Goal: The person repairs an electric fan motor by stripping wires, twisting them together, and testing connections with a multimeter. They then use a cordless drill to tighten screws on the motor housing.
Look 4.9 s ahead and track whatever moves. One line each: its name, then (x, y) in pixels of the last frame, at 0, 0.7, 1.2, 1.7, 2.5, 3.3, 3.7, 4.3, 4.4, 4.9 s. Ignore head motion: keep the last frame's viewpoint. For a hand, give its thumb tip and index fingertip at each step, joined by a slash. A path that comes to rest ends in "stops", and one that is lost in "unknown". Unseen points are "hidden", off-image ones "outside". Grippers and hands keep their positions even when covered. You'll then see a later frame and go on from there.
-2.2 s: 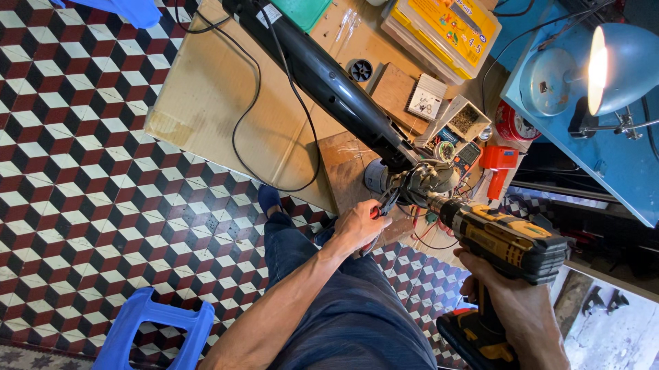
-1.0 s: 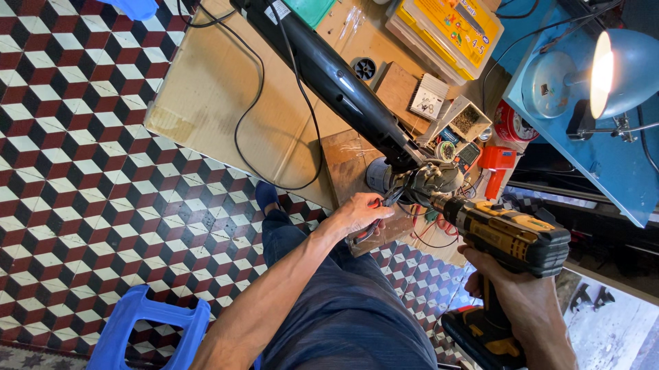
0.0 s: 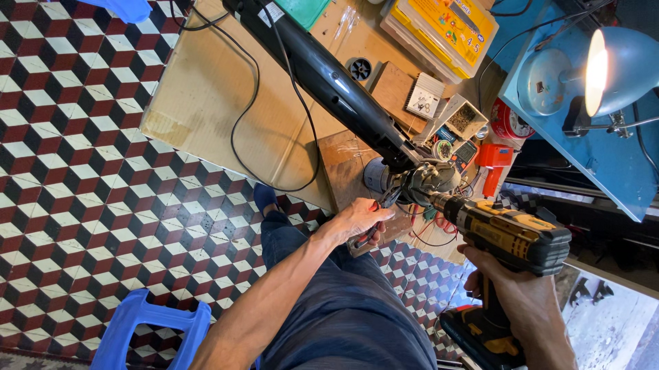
yellow and black cordless drill: (507, 237) (507, 208) (505, 211) (513, 213) (519, 213) (513, 217) (505, 213) (482, 226) (473, 222) (466, 217)
red-handled needle-nose pliers: (379, 206) (378, 206) (378, 207) (380, 210) (383, 205) (373, 203) (368, 198) (365, 196) (363, 192) (358, 192)
left hand: (390, 212)/(382, 219) (389, 212)/(384, 221) (388, 212)/(382, 221) (392, 218)/(382, 226) (392, 213)/(383, 220) (384, 205)/(375, 209) (381, 198)/(369, 206) (369, 204)/(369, 209) (371, 203)/(363, 208) (365, 206)/(354, 208)
right hand: (467, 253)/(470, 242) (470, 222)/(473, 237) (469, 225)/(470, 239) (477, 230)/(474, 226) (480, 231)/(479, 235) (476, 235)/(474, 232) (468, 231)/(468, 231) (453, 234)/(450, 235) (442, 234)/(441, 236) (435, 219)/(433, 224)

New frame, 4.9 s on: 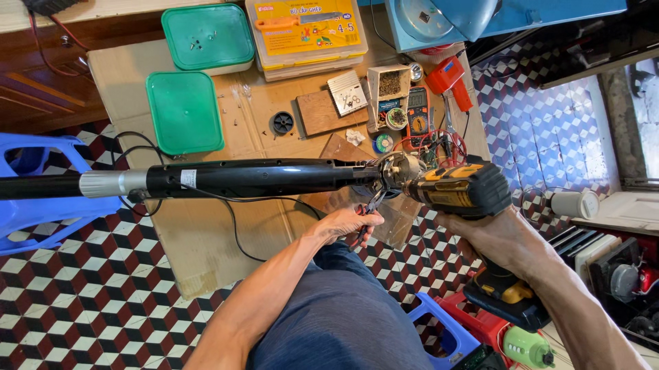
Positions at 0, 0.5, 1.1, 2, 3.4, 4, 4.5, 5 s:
yellow and black cordless drill: (460, 190) (465, 191) (465, 193) (467, 192) (471, 190) (521, 241) (468, 268) (442, 261)
red-handled needle-nose pliers: (367, 211) (367, 210) (365, 210) (363, 211) (364, 214) (347, 208) (312, 119) (307, 109)
left hand: (380, 219)/(374, 224) (380, 219)/(369, 229) (378, 220)/(367, 229) (376, 219)/(369, 223) (376, 224)/(367, 229) (364, 217)/(358, 223) (325, 129)/(316, 131) (311, 117)/(305, 121)
right hand: (435, 219)/(439, 212) (433, 220)/(442, 222) (436, 219)/(442, 218) (436, 220)/(442, 218) (437, 218)/(443, 210) (490, 252)/(484, 240) (451, 264)/(453, 256) (425, 254)/(421, 248)

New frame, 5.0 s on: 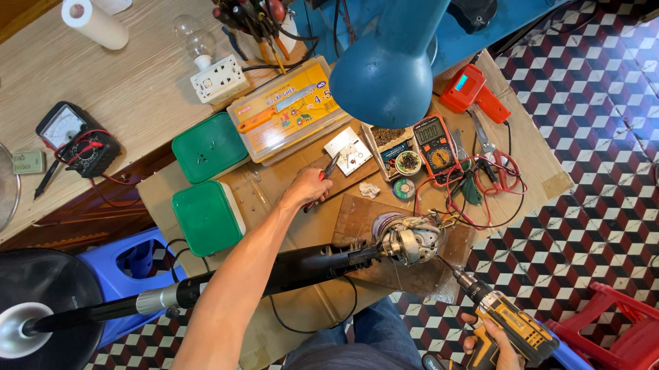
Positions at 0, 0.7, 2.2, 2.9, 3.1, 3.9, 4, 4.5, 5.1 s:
yellow and black cordless drill: (513, 325) (503, 331) (588, 263) (547, 258) (549, 259) (585, 218) (600, 204) (606, 163) (611, 129)
red-handled needle-nose pliers: (324, 176) (330, 189) (403, 275) (325, 171) (321, 171) (313, 197) (341, 208) (497, 237) (434, 214)
left hand: (329, 183)/(326, 188) (342, 201)/(338, 199) (419, 266)/(415, 266) (335, 162)/(332, 167) (329, 159)/(328, 165) (318, 184)/(309, 180) (347, 197)/(328, 186) (504, 229)/(498, 226) (425, 209)/(425, 202)
right hand: (487, 318)/(485, 305) (480, 328)/(475, 317) (570, 283)/(556, 271) (525, 273)/(518, 261) (518, 290)/(516, 275) (563, 237)/(553, 224) (580, 224)/(568, 213) (597, 194)/(578, 190) (598, 162)/(577, 160)

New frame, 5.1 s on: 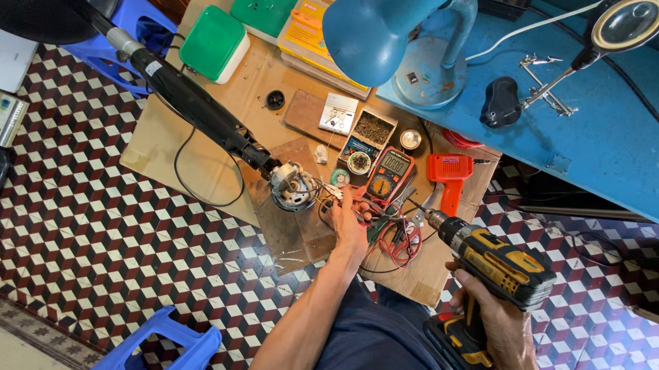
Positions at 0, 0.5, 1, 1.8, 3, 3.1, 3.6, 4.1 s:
yellow and black cordless drill: (499, 266) (488, 217) (503, 200) (491, 183) (334, 159) (347, 151) (331, 165) (332, 163)
red-handled needle-nose pliers: (347, 201) (340, 206) (348, 204) (348, 202) (347, 187) stops
left hand: (345, 189)/(353, 190) (343, 199)/(347, 199) (344, 196)/(345, 192) (345, 197)/(343, 193) (339, 174)/(348, 167) (341, 173)/(348, 167) (346, 174)/(357, 172) (347, 172)/(364, 178)
right hand: (461, 274)/(456, 263) (466, 239)/(457, 234) (489, 224)/(479, 218) (482, 210)/(473, 200) (347, 194)/(342, 185) (359, 188)/(361, 184) (345, 199)/(341, 192) (346, 196)/(344, 192)

